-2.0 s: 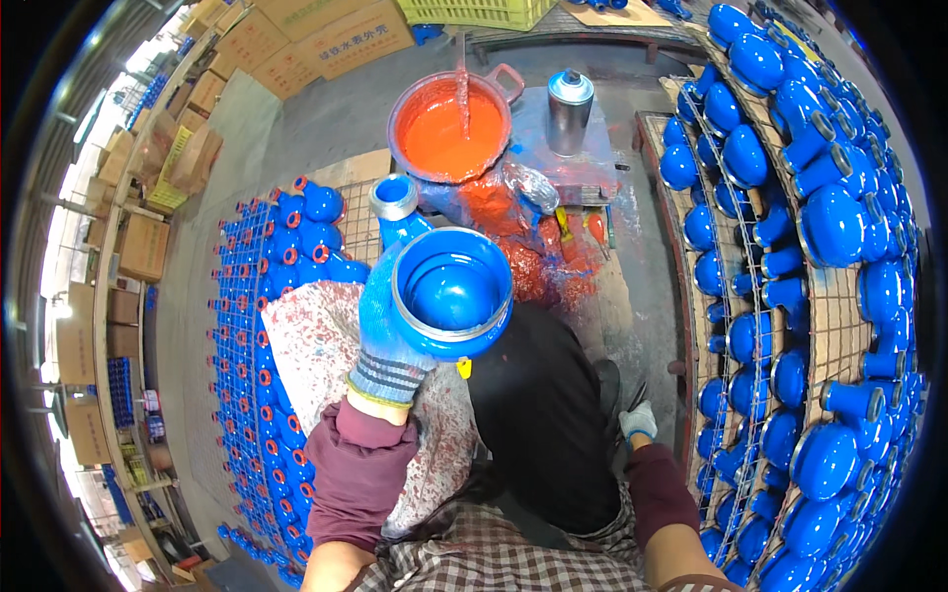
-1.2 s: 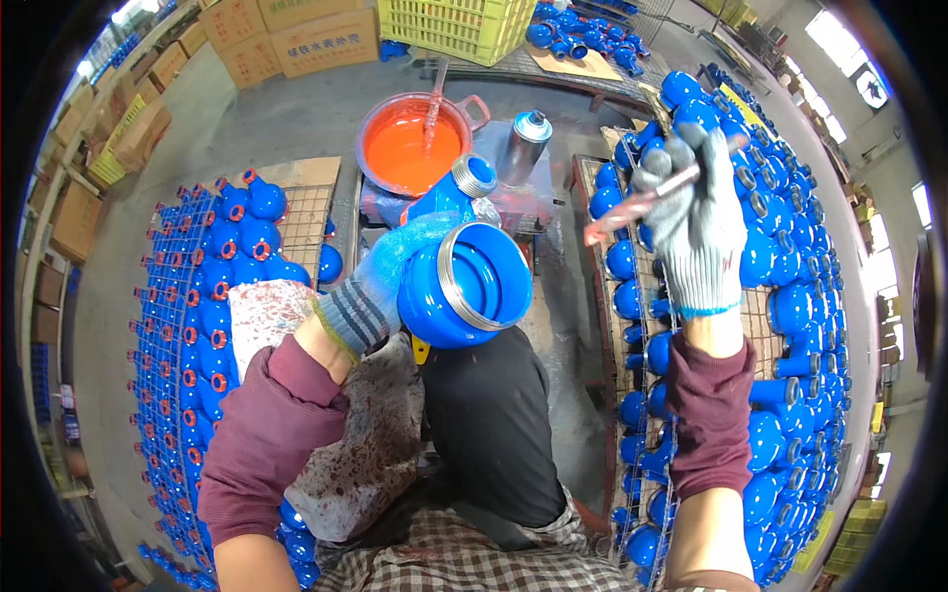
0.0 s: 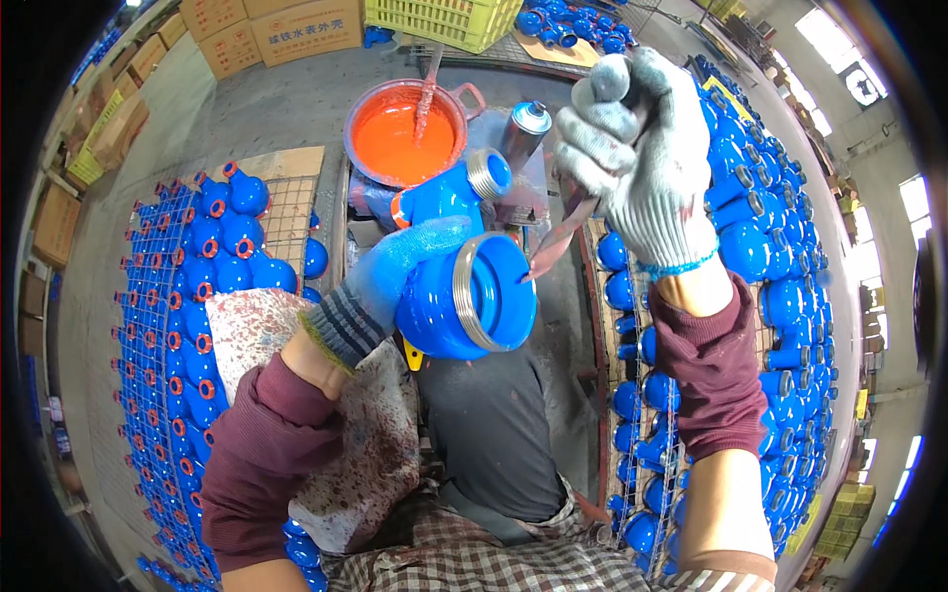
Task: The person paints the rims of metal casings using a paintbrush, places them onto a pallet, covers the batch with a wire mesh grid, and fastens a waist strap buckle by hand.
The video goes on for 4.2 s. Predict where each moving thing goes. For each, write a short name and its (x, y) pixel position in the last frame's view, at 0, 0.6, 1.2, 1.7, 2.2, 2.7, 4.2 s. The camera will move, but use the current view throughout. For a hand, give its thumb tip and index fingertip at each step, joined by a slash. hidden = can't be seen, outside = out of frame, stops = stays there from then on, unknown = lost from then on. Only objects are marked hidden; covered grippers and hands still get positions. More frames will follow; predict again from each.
blue metal casing: (462, 278) (463, 282) (359, 245) (329, 249) (377, 271) (456, 304) (370, 357)
yellow-handled paintbrush: (413, 355) (414, 358) (380, 333) (383, 296) (443, 353) (522, 363) (570, 275)
thin metal scraper: (581, 215) (588, 206) (583, 394) (552, 424) hidden hidden hidden
left hand: (453, 226)/(487, 222) (436, 230)/(486, 229) (344, 231)/(386, 206) (313, 231)/(367, 211) (410, 281)/(419, 237) (400, 274)/(464, 265) (410, 388)/(354, 310)
right hand: (661, 52)/(631, 85) (661, 53)/(638, 82) (579, 379)/(574, 394) (538, 432)/(557, 427) (566, 397)/(577, 393) (484, 356)/(499, 331) (588, 266)/(578, 251)

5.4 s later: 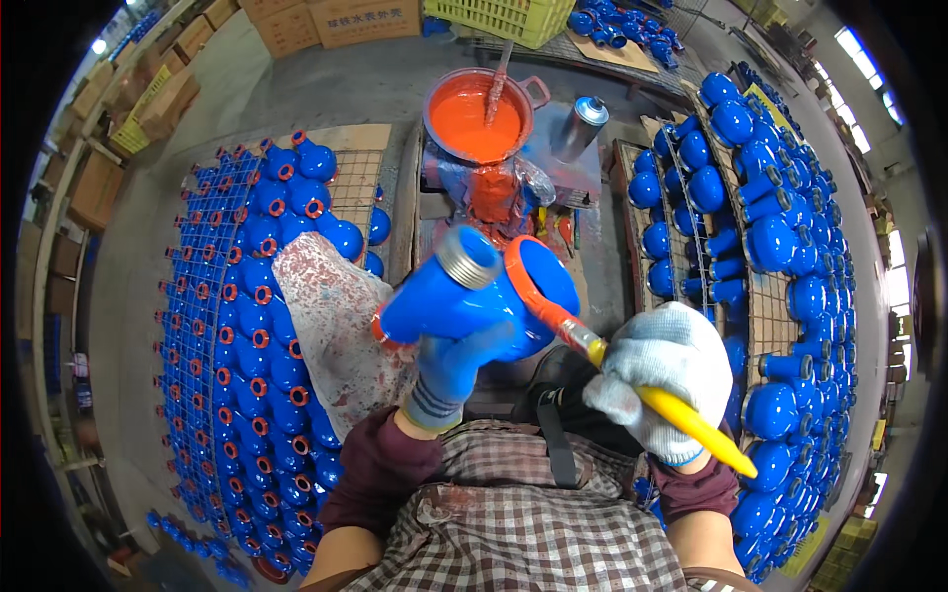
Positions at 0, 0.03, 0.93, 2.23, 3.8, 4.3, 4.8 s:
blue metal casing: (486, 299) (479, 297) (489, 342) (526, 328) (550, 381) (486, 297) (364, 140)
yellow-handled paintbrush: (630, 377) (623, 380) (605, 253) (622, 182) (635, 215) (682, 218) (690, 216)
left hand: (518, 353)/(498, 284) (501, 342)/(485, 277) (479, 297)/(562, 330) (539, 364)/(533, 325) (520, 330)/(599, 363) (460, 271)/(484, 267) (341, 129)/(356, 126)
right hand: (580, 394)/(609, 376) (579, 396)/(609, 377) (636, 248)/(620, 230) (592, 175)/(606, 183) (643, 224)/(637, 201) (706, 217)/(684, 209) (714, 220)/(688, 208)

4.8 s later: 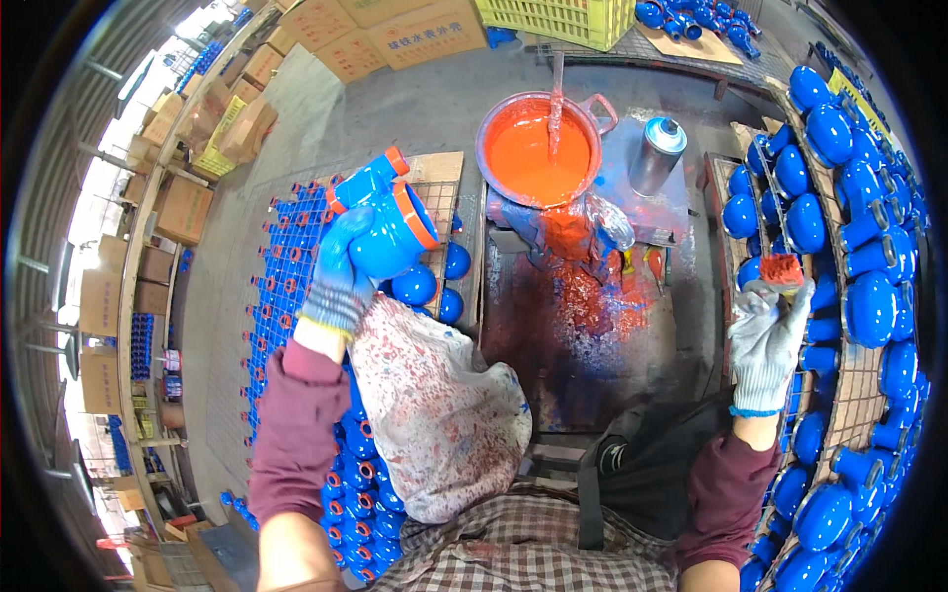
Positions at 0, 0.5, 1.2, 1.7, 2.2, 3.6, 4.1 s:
blue metal casing: (385, 222) (432, 236) (424, 240) stops
blue metal casing: (874, 308) (874, 308) (874, 308) (874, 308) (860, 311) (487, 431) (451, 350)
yellow-handled paintbrush: (781, 278) (791, 290) (733, 287) hidden hidden (548, 295) (626, 203)
left hand: (363, 208)/(391, 191) (442, 226)/(404, 224) (436, 242)/(422, 227) (353, 249)/(351, 237) (308, 354)/(309, 337) (486, 452)/(523, 492) (365, 337)/(457, 296)
right hand: (808, 285)/(780, 267) (808, 290)/(784, 272) (779, 295)/(752, 277) unknown

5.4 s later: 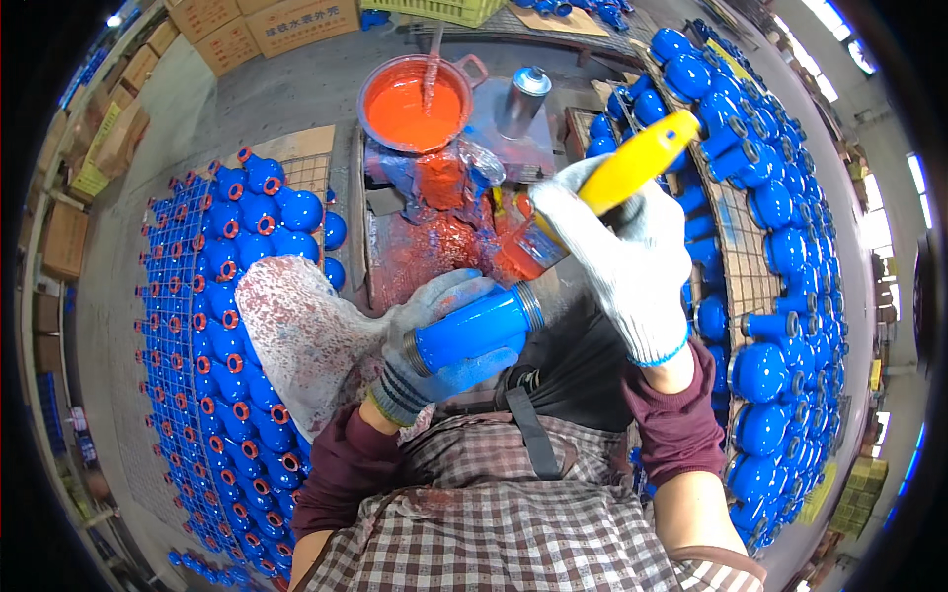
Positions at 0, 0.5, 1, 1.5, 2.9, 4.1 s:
blue metal casing: (474, 333) (483, 321) (471, 376) (458, 344) (456, 346) (428, 301)
yellow-handled paintbrush: (592, 195) (636, 318) (574, 261) (549, 169) (612, 237) (574, 393)
left hand: (500, 354)/(477, 292) (501, 355)/(498, 321) (409, 316)/(523, 325) (339, 307)/(471, 281) (480, 347)/(413, 281) (414, 328)/(414, 268)
right hand: (546, 200)/(561, 192) (562, 301)/(582, 290) (582, 271)/(589, 247) (578, 164)/(551, 167) (623, 226)/(619, 203) (534, 421)/(553, 394)

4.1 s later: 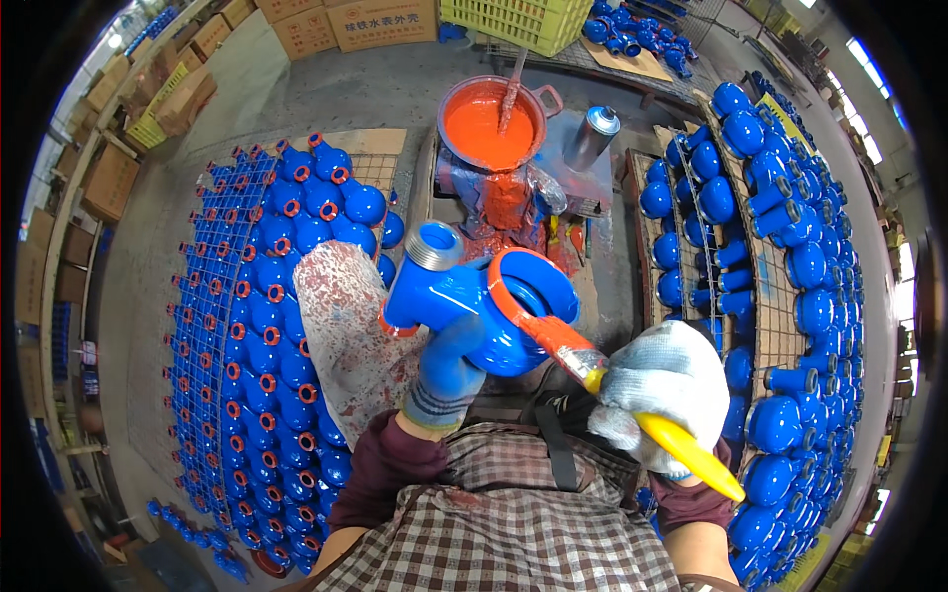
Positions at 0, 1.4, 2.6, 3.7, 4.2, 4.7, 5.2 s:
blue metal casing: (486, 306) (517, 338) (507, 353) (442, 162) (423, 143) (451, 157) (447, 157)
yellow-handled paintbrush: (622, 397) (646, 210) (611, 264) (647, 119) (604, 111) (553, 137) (539, 156)
spray paint can: (591, 138) (591, 138) (591, 138) (591, 138) (576, 144) (533, 189) (539, 237)
left hand: (475, 326)/(480, 273) (526, 363)/(526, 323) (478, 321)/(559, 336) (383, 133)/(438, 118) (385, 126)/(430, 117) (422, 137)/(453, 132) (416, 136)/(447, 129)
right hand: (581, 420)/(606, 394) (624, 208)/(629, 194) (616, 275)/(624, 258) (620, 119)/(636, 111) (561, 145)/(589, 108) (516, 215)/(499, 157) (509, 210)/(517, 147)

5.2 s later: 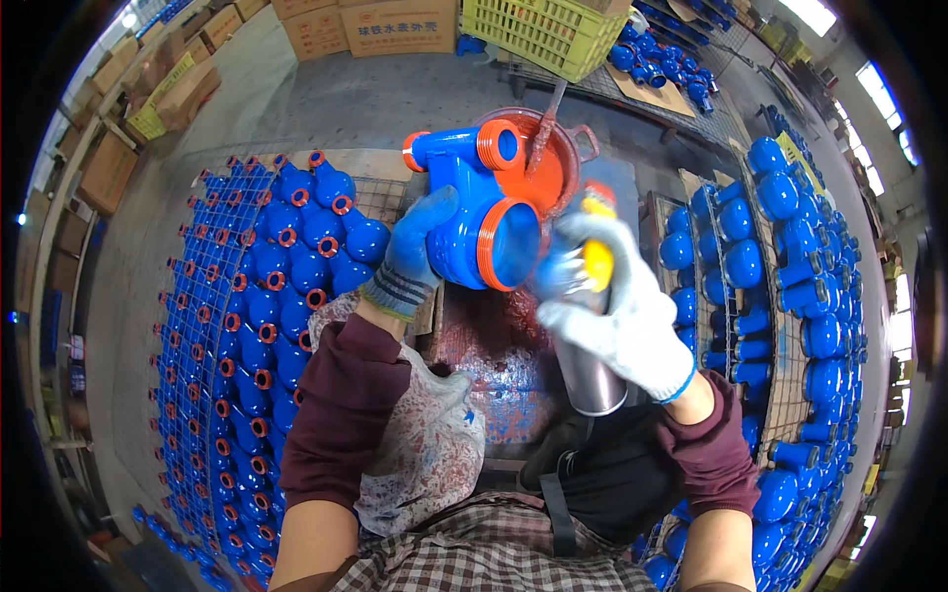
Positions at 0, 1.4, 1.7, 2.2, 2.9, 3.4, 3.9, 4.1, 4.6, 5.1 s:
blue metal casing: (477, 219) (361, 162) (362, 188) (370, 186) (366, 200) stops
yellow-handled paintbrush: (597, 244) (740, 168) (724, 166) (713, 174) (721, 208) (605, 286) (482, 326) (482, 326) hidden hidden
spray paint can: (581, 333) (625, 200) stops
wire mesh grid: (197, 303) (197, 303) (197, 303) (197, 303) (197, 303) (197, 303) (189, 368) (199, 340) (206, 322) (201, 301)
left hand: (440, 189)/(476, 176) (361, 137)/(369, 141) (374, 168)/(359, 179) (402, 195)/(377, 177) (384, 202)/(363, 179) (272, 305)/(264, 289) (205, 475)/(187, 478) (195, 417)/(180, 422) (193, 396)/(186, 396) (173, 404)/(174, 409)
right hand: (555, 308)/(572, 230) (706, 199)/(725, 188) (744, 229)/(742, 209) (755, 236)/(744, 213) (760, 228)/(736, 211) (570, 311)/(578, 315) (559, 305)/(561, 310) (517, 197)/(517, 185) (220, 361)/(233, 353) (201, 372)/(217, 361)

